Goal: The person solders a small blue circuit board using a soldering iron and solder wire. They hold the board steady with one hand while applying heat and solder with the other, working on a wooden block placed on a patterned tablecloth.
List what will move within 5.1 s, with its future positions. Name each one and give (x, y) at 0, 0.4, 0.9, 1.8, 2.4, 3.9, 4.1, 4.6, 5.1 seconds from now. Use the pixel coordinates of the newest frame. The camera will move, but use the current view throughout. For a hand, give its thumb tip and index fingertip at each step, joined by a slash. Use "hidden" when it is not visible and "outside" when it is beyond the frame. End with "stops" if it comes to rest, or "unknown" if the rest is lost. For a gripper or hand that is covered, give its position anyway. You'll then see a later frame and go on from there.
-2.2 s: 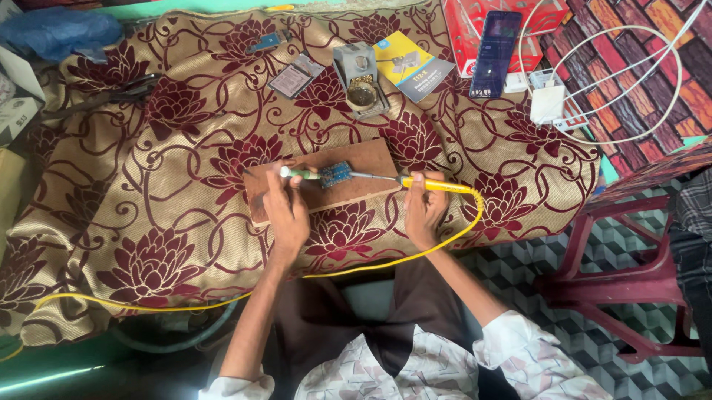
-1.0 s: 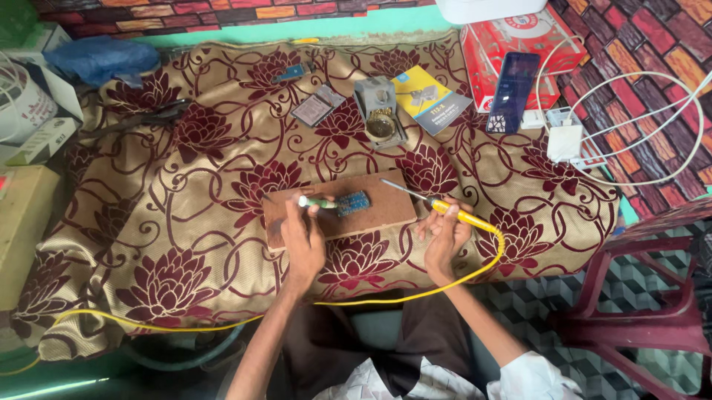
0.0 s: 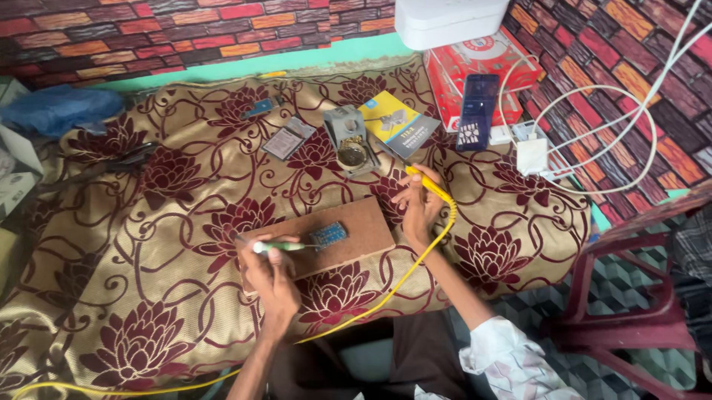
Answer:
yellow soldering iron: (414, 172) (412, 172) (402, 177) (386, 172) (408, 189) (405, 227) (404, 227) stops
green and white screwdriver: (279, 246) (270, 244) (259, 244) (268, 241) (267, 240) (290, 241) stops
left hand: (270, 244)/(273, 236) (264, 246)/(261, 235) (258, 245)/(255, 234) (265, 243)/(261, 234) (263, 240)/(260, 230) (281, 246)/(285, 236) stops
right hand: (416, 170)/(413, 159) (412, 173)/(412, 160) (399, 181)/(401, 167) (387, 172)/(381, 157) (414, 182)/(408, 174) (415, 217)/(407, 215) (415, 216)/(406, 217) (414, 216)/(406, 218) (407, 216)/(404, 224)

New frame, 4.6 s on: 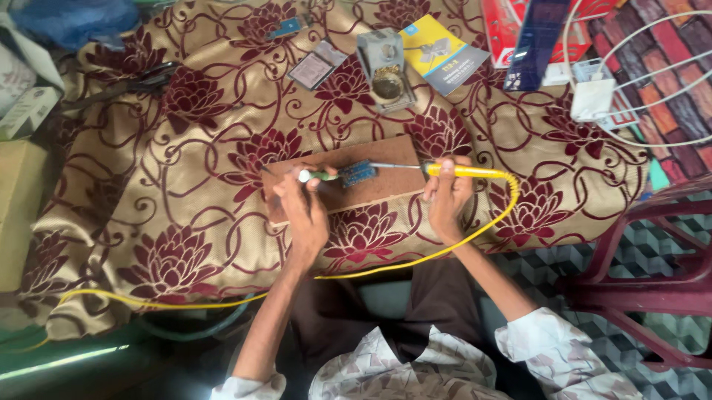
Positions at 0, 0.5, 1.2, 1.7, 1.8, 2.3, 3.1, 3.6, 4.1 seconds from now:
yellow soldering iron: (435, 170) (433, 172) (455, 160) (443, 176) (449, 174) (435, 179) (458, 177) (440, 190) (451, 180)
small blue circuit board: (357, 173) (357, 173) (357, 173) (357, 173) (357, 173) (368, 169) (374, 181) (374, 181) (373, 166)
left hand: (310, 178)/(314, 169) (310, 177)/(314, 170) (304, 174)/(305, 163) (300, 167)/(301, 160) (302, 167)/(303, 160) (320, 172)/(318, 164) (320, 172)/(324, 167) (310, 158)/(314, 156) (295, 170)/(298, 163)
right hand: (450, 157)/(440, 160) (442, 156)/(437, 166) (469, 156)/(460, 148) (467, 163)/(449, 163) (474, 163)/(454, 163) (450, 169)/(440, 161) (494, 166)/(464, 161) (465, 174)/(441, 179) (483, 168)/(456, 167)

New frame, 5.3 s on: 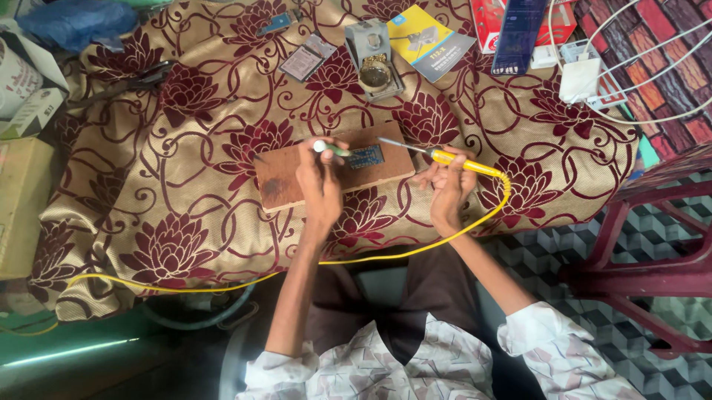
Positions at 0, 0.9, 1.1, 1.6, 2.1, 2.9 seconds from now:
yellow soldering iron: (442, 157) (451, 166) (449, 168) (448, 168) (466, 160) (456, 159)
green and white screwdriver: (333, 149) (328, 150) (330, 150) (335, 148) (350, 130) (328, 138)
small blue circuit board: (365, 157) (365, 157) (365, 157) (365, 157) (365, 155) (345, 163)
left hand: (327, 142)/(332, 136) (322, 147)/(328, 140) (322, 145)/(329, 137) (326, 153)/(333, 133) (341, 124)/(351, 113) (316, 125)/(330, 123)
right hand: (465, 147)/(445, 139) (477, 147)/(458, 154) (471, 148)/(455, 160) (468, 150)/(457, 161) (498, 147)/(471, 152) (494, 147)/(462, 146)

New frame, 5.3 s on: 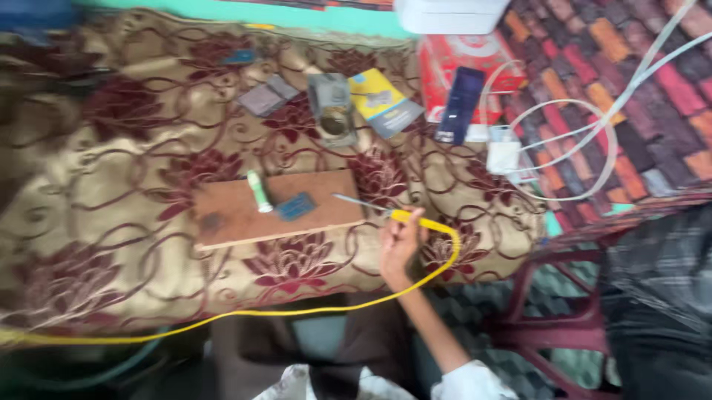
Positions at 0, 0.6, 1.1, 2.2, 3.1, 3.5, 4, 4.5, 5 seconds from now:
yellow soldering iron: (400, 216) (396, 186) (362, 131) (393, 204) (386, 200) (386, 200) (382, 202) (384, 201) (388, 197)
green and white screwdriver: (258, 191) (258, 191) (253, 172) (257, 198) (248, 199) (248, 198) (240, 203) (227, 193) (247, 192)
left hand: outside (240, 206)/(206, 187) (267, 180)/(247, 168) (249, 206)/(248, 200) (240, 199)/(245, 195) (239, 197)/(243, 191) (227, 198)/(232, 200) (210, 192)/(214, 187) (231, 189)/(246, 187)
right hand: (425, 207)/(406, 203) (409, 182)/(399, 173) (358, 119)/(356, 107) (413, 196)/(395, 192) (404, 194)/(387, 192) (407, 194)/(389, 192) (400, 194)/(382, 195) (404, 193)/(385, 194) (393, 196)/(390, 191)

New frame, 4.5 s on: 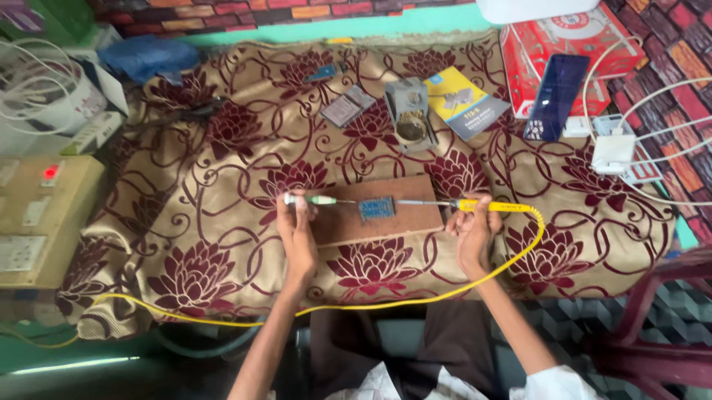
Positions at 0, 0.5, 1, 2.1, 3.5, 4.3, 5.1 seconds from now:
yellow soldering iron: (466, 204) (471, 201) (465, 208) (454, 214) (455, 213) (452, 216) (428, 184)
green and white screwdriver: (315, 200) (333, 198) (345, 202) (348, 202) (349, 203) (350, 204) (342, 192)
left hand: (301, 198)/(304, 194) (319, 196)/(331, 193) (340, 200)/(347, 198) (344, 204)/(351, 200) (343, 204)/(352, 201) (348, 202)/(355, 201) (340, 197)/(347, 191)
right hand: (489, 197)/(467, 197) (476, 199)/(472, 195) (466, 209)/(464, 199) (459, 208)/(460, 217) (457, 206)/(459, 218) (455, 211)/(459, 220) (413, 180)/(428, 193)

